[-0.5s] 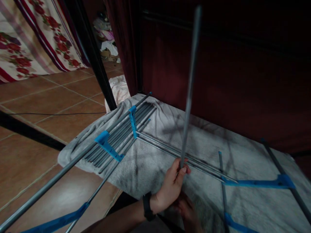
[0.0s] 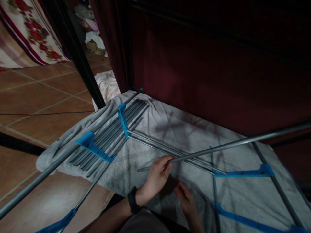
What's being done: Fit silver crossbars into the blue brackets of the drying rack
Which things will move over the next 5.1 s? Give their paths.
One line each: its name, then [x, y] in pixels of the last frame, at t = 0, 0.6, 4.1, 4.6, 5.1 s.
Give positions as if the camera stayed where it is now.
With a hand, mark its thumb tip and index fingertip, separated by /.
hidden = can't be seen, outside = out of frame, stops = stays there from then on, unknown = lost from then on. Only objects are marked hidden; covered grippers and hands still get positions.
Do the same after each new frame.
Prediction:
silver metal crossbar: [208, 151] [195, 163] [175, 171] stops
left hand: [172, 164]/[175, 161] [161, 164]/[167, 162] [146, 164]/[153, 159] stops
right hand: [176, 187]/[175, 183] [185, 182]/[183, 179] unknown

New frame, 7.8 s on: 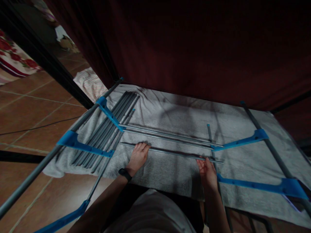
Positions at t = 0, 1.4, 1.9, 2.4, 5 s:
silver metal crossbar: [172, 153] [170, 153] [174, 152] [173, 153] [166, 152]
left hand: [147, 150]/[151, 147] [142, 149]/[146, 147] [130, 143]/[132, 140] [128, 140]/[125, 136] [146, 145]/[143, 148]
right hand: [206, 158]/[206, 160] [206, 160]/[206, 161] [213, 161]/[212, 163] [213, 164]/[213, 163] [214, 161]/[213, 161]

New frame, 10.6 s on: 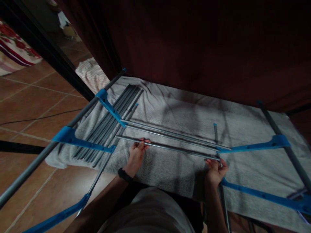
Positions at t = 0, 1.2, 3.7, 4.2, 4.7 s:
silver metal crossbar: [168, 148] [167, 147] [211, 142] [178, 149] [166, 150]
left hand: [145, 140]/[143, 141] [146, 139]/[143, 143] [159, 145]/[161, 144] [146, 147]/[154, 145] [144, 148]/[153, 146]
right hand: [214, 160]/[221, 162] [211, 159]/[219, 158] [189, 163]/[187, 161] [194, 162]/[192, 158] unknown

